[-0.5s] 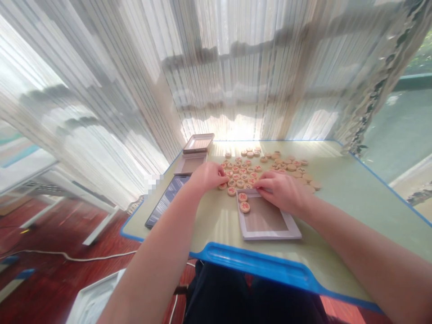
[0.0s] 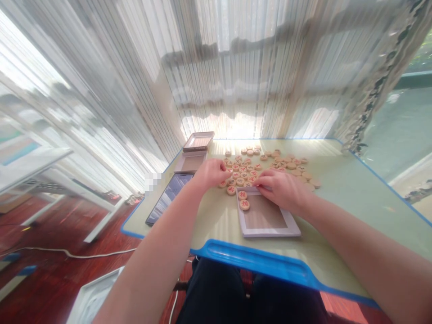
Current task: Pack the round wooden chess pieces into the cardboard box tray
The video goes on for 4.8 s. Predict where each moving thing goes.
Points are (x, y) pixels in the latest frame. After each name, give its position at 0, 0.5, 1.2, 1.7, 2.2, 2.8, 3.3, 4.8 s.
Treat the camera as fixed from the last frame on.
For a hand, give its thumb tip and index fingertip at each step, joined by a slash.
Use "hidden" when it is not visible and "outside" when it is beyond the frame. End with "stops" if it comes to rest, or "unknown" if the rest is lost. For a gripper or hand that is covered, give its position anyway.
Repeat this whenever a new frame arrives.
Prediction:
round wooden chess piece with red character: (228, 174) (247, 173) (244, 191) (243, 192) stops
left hand: (229, 173)/(225, 175) (251, 175)/(244, 176) (241, 181)/(237, 182) (239, 187)/(238, 191) (232, 169)/(230, 176) (235, 169)/(240, 169) (237, 170)/(241, 168) (250, 181)/(254, 168)
right hand: (260, 185)/(254, 187) (251, 184)/(249, 175) (249, 194)/(246, 188) (246, 194)/(245, 192) (251, 192)/(248, 191) (262, 189)/(257, 191) (273, 180)/(259, 185) (255, 179)/(249, 173)

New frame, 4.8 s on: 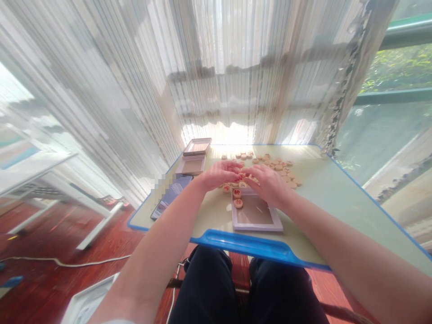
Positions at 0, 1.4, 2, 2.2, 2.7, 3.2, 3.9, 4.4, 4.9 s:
round wooden chess piece with red character: (242, 174) (248, 190) (249, 203) (247, 200) (238, 201) stops
left hand: (242, 179)/(245, 168) (236, 159)/(237, 165) (237, 174)/(234, 179) (237, 174)/(233, 180) (236, 171)/(234, 177) stops
right hand: (246, 177)/(241, 173) (248, 192)/(247, 188) (252, 204)/(252, 203) (249, 201)/(248, 199) (241, 201)/(239, 198) (245, 199)/(241, 196) (243, 193)/(238, 191) stops

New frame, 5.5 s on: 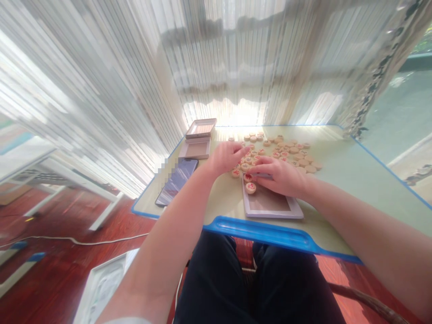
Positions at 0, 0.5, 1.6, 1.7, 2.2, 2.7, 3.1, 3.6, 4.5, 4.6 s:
left hand: (251, 147)/(238, 162) (243, 152)/(234, 163) (241, 151)/(245, 155) (237, 151)/(244, 151) (240, 152)/(245, 152) (242, 153)/(244, 155) (244, 154)/(245, 156) (245, 151)/(241, 159) (247, 154)/(245, 158) (249, 153)/(244, 160)
right hand: (253, 177)/(247, 175) (269, 185)/(263, 192) (267, 157)/(259, 158) (265, 157)/(258, 161) (268, 154)/(258, 164) (266, 157)/(261, 167) (263, 159)/(257, 164) (263, 158)/(259, 167) (256, 166)/(252, 164) (256, 164)/(252, 165)

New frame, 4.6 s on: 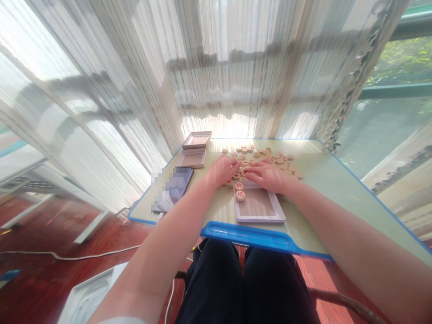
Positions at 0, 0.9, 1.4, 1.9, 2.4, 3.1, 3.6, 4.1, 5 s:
round wooden chess piece with red character: hidden hidden (247, 164) (250, 164) (250, 166) (256, 200) (254, 206) (254, 208) (253, 204)
left hand: (239, 164)/(236, 170) (237, 163)/(237, 168) (249, 166)/(248, 167) (252, 167)/(253, 162) (249, 171)/(254, 164) (230, 164)/(238, 160) (230, 164)/(238, 160) unknown
right hand: (246, 174)/(243, 174) (248, 174)/(249, 175) (253, 166)/(248, 165) (256, 168)/(253, 159) (251, 168)/(249, 168) (258, 199)/(260, 199) (256, 207)/(257, 207) (256, 210)/(259, 205) (259, 207)/(260, 204)

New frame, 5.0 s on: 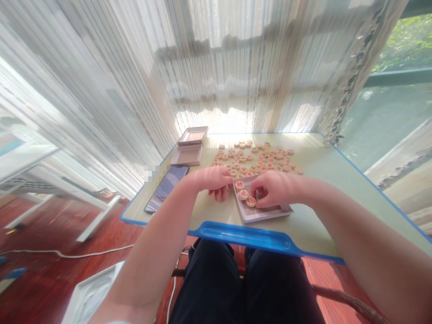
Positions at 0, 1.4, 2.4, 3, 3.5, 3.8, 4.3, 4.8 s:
left hand: (236, 185)/(230, 189) (231, 169)/(229, 177) (233, 166)/(230, 173) (230, 163)/(228, 171) (224, 158)/(223, 165) (220, 155)/(222, 158) (217, 155)/(220, 155) (220, 160)/(228, 156)
right hand: (256, 205)/(258, 202) (247, 204)/(258, 205) (246, 193)/(244, 196) (246, 191)/(245, 192) (256, 180)/(251, 181) (260, 171)/(260, 171) (263, 178)/(261, 181) (275, 160)/(268, 160)

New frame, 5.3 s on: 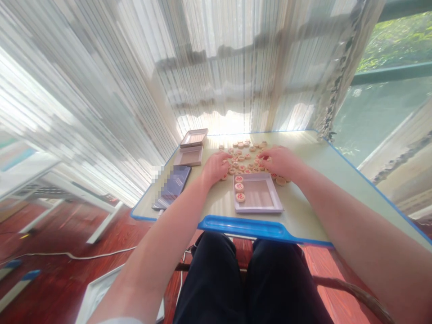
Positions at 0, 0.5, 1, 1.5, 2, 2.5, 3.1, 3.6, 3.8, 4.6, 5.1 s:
left hand: (226, 162)/(233, 158) (236, 159)/(240, 157) (232, 159)/(238, 157) (229, 160)/(235, 157) (220, 158)/(229, 153) (219, 159)/(226, 156) (214, 157)/(219, 150) (224, 155)/(228, 151) (224, 155)/(229, 151) (220, 157)/(228, 152) (209, 145)/(215, 136)
right hand: (263, 161)/(259, 159) (257, 160)/(259, 162) (260, 160)/(255, 158) (260, 162)/(256, 161) (259, 161)/(256, 160) (261, 157)/(256, 158) (266, 150)/(265, 149) (266, 153)/(265, 153) (274, 151)/(270, 150) (269, 159)/(270, 161) (263, 163)/(270, 167)

